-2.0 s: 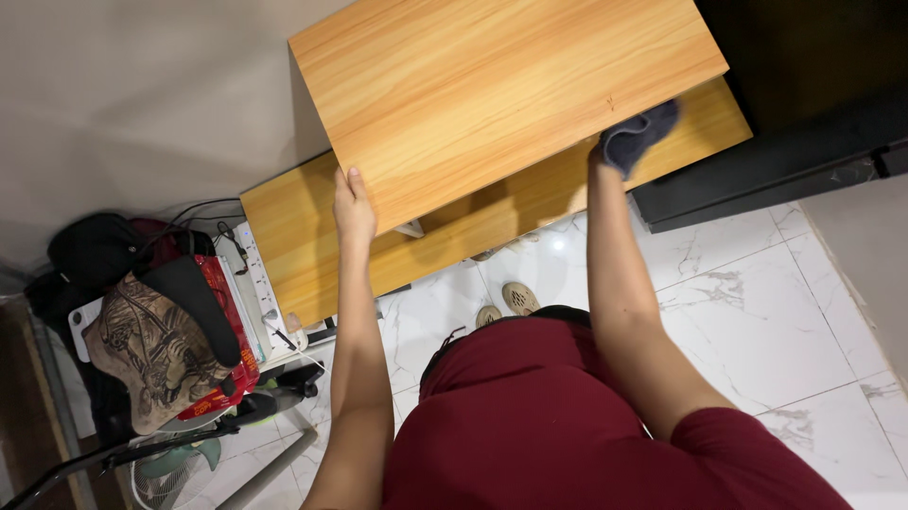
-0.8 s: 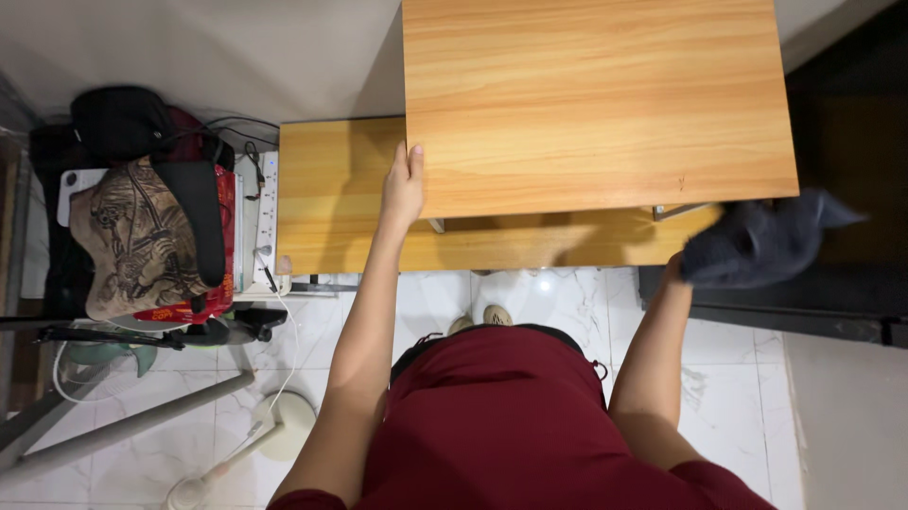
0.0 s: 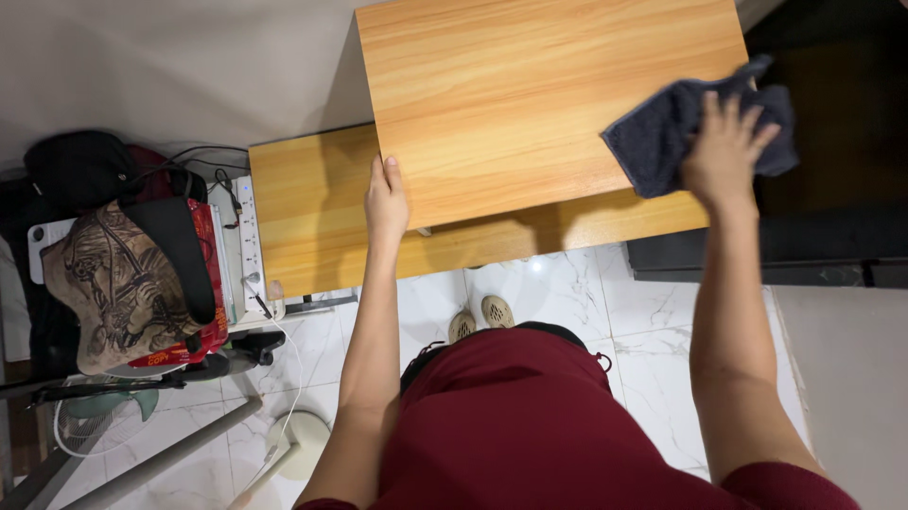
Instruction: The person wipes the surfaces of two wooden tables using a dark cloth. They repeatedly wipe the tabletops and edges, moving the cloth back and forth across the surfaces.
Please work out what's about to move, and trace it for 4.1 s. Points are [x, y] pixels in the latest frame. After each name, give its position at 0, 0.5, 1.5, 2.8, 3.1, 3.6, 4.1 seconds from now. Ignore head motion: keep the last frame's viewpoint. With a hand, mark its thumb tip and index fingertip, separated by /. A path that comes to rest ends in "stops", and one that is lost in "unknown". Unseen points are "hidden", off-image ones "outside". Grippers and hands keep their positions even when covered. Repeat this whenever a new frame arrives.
dark blue cloth: [692, 132] [665, 135] [437, 98] [571, 18] [484, 31] [462, 206] [444, 186]
left hand: [391, 159]/[385, 151] [394, 158]/[383, 151] [379, 169]/[375, 150] [373, 181]/[374, 162] [373, 182]/[376, 166] [366, 178]/[357, 157] [362, 173]/[357, 155]
right hand: [685, 141]/[699, 96] [622, 144]/[622, 98] [416, 123]/[407, 78] [555, 18]/outside [431, 48]/[457, 3] [465, 249]/[441, 220] [417, 242]/[391, 203]

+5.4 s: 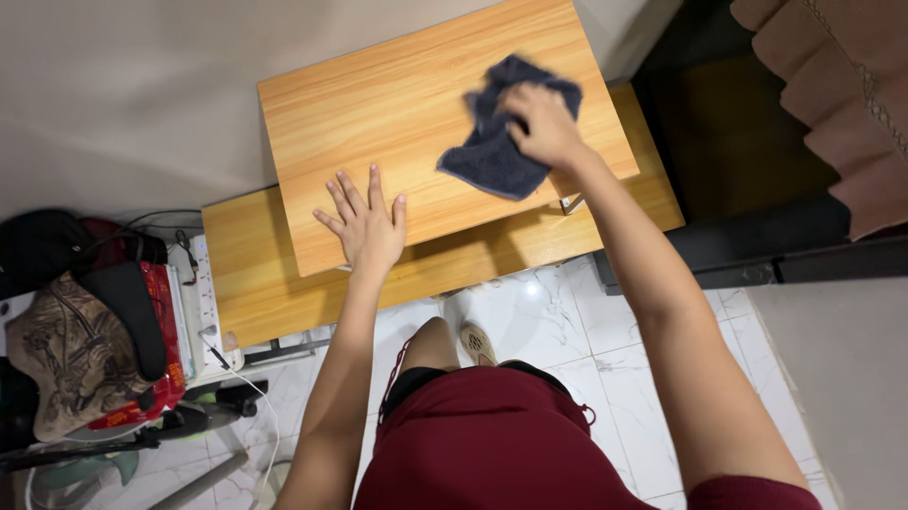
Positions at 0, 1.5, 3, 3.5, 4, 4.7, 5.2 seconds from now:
dark blue cloth: [508, 130] [461, 169] [590, 169] [602, 149] [604, 143] [628, 143] [568, 179]
small wooden table with metal legs: [443, 130] [443, 130] [443, 130] [451, 149] [455, 143] [489, 138] [413, 167]
left hand: [401, 198]/[372, 166] [401, 219]/[336, 179] [315, 235]/[300, 213] [301, 235]/[292, 217] [301, 235]/[318, 231] [328, 229]/[349, 229] [220, 264]/[242, 252]
right hand: [513, 126]/[503, 106] [461, 190]/[455, 151] [584, 164]/[599, 133] [625, 121]/[637, 136] [627, 122]/[638, 130] [631, 116]/[631, 119] [593, 164]/[592, 171]

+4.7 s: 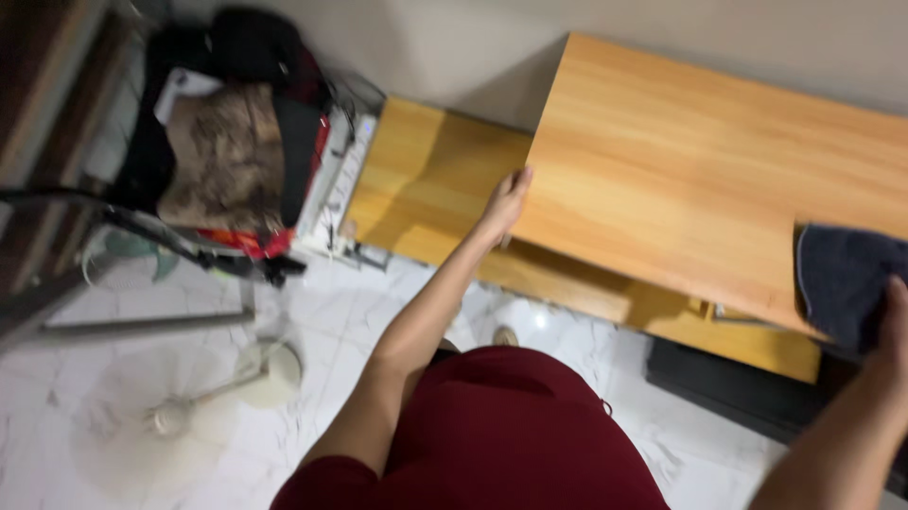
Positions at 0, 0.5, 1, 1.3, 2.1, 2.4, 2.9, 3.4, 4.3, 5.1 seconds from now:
dark blue cloth: [851, 283] [765, 275] [771, 311] [825, 349] outside outside [860, 286] outside outside [870, 188]
small wooden table with metal legs: [731, 191] [657, 168] [666, 186] [729, 220] [815, 237] [826, 226] [803, 227] [843, 226] [831, 216] [788, 230]
left hand: [527, 168]/[532, 179] [442, 135]/[451, 137] [465, 142]/[472, 147] [538, 173]/[536, 178] [628, 213]/[624, 210] [628, 209]/[621, 211] [616, 204]/[604, 212] [639, 178]/[633, 180] [646, 194]/[619, 183] [659, 164]/[663, 134]
right hand: [884, 264]/[870, 265] [807, 279]/[795, 284] [827, 324]/[807, 319] [888, 365]/[873, 356] outside outside [831, 317]/[857, 289] outside [898, 354]/outside [844, 176]/[896, 161]

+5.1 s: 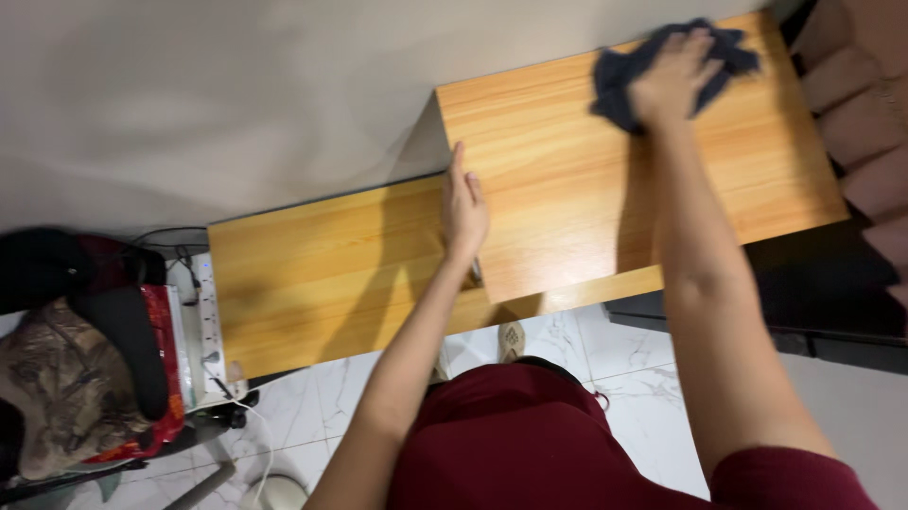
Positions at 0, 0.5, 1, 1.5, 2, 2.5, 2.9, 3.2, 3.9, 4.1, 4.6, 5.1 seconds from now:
dark blue cloth: [667, 74] [665, 113] [550, 200] [542, 241] [696, 186] [469, 293] [447, 282] [421, 232] [368, 232] [385, 283] [420, 223] [456, 161]
left hand: [472, 170]/[458, 142] [461, 161]/[441, 136] [469, 165]/[431, 135] [488, 163]/[456, 125] [496, 163]/[456, 121] [335, 241]/[323, 206] [363, 318]/[316, 295] [366, 334]/[315, 305] [361, 329]/[309, 299] [357, 329]/[305, 300] [435, 234]/[433, 218] [476, 168]/[471, 160]
right hand: [641, 76]/[673, 39] [639, 101]/[672, 73] [537, 211]/[534, 174] [533, 254]/[547, 213] [648, 177]/[678, 144] [453, 330]/[451, 326] [436, 290]/[441, 275] [391, 239]/[407, 217] [372, 245]/[369, 225] [397, 281]/[388, 270] [426, 243]/[409, 218] [467, 190]/[479, 167]

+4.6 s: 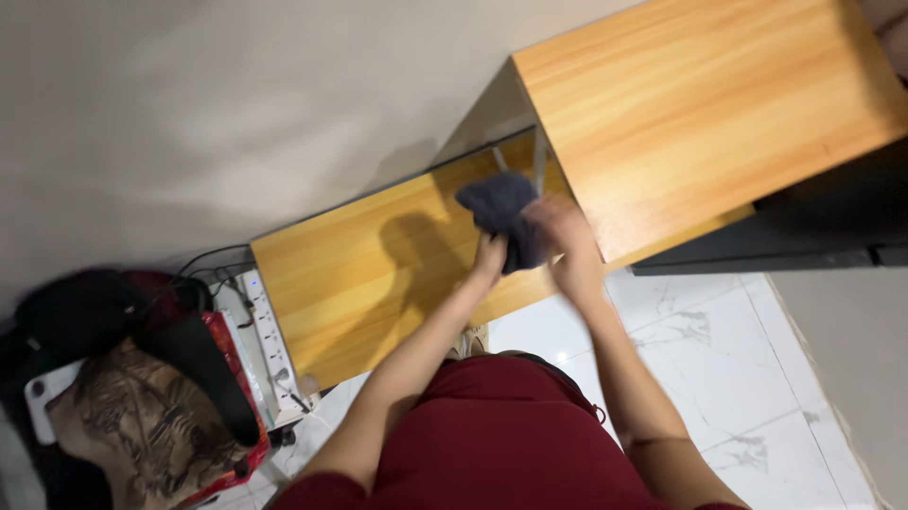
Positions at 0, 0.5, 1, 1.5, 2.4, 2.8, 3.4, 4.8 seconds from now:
dark blue cloth: [508, 215] [525, 144] [532, 176] [528, 189] [532, 179] [524, 139] [523, 127] [562, 237]
left hand: [507, 224]/[497, 207] [548, 148]/[541, 140] [538, 180]/[530, 166] [539, 193]/[531, 179] [546, 190]/[536, 174] [543, 156]/[532, 143] [536, 144]/[531, 137] [573, 262]/[575, 249]
right hand: [548, 235]/[531, 212] [581, 172]/[589, 146] [583, 168]/[593, 142] [582, 166]/[593, 140] [582, 166]/[593, 141] [581, 169]/[592, 144] [582, 165]/[594, 140] [583, 157]/[593, 135]

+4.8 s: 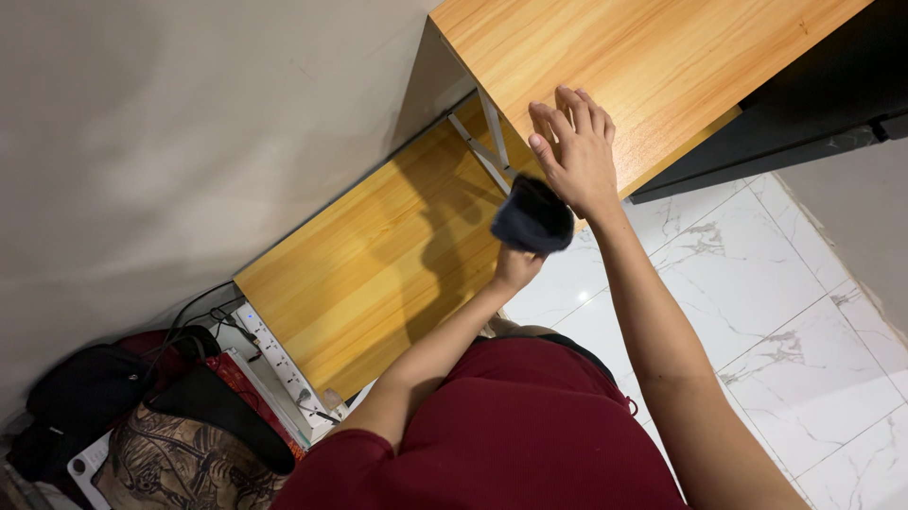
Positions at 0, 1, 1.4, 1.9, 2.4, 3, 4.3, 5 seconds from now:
dark blue cloth: [533, 218] [541, 229] [532, 262] [555, 286] [600, 218] [552, 231] [566, 228] [540, 249]
left hand: [551, 242]/[549, 228] [534, 219]/[528, 218] [526, 252]/[522, 241] [556, 287]/[559, 271] [551, 268]/[541, 249] [590, 242]/[574, 232] [566, 261]/[552, 246] [527, 236]/[530, 237]
right hand: [528, 136]/[534, 108] [545, 132]/[549, 104] [663, 92]/[636, 81] [579, 280]/[566, 276] [589, 233]/[614, 217] [551, 235]/[553, 210] [569, 219]/[570, 206] [588, 278]/[576, 259]

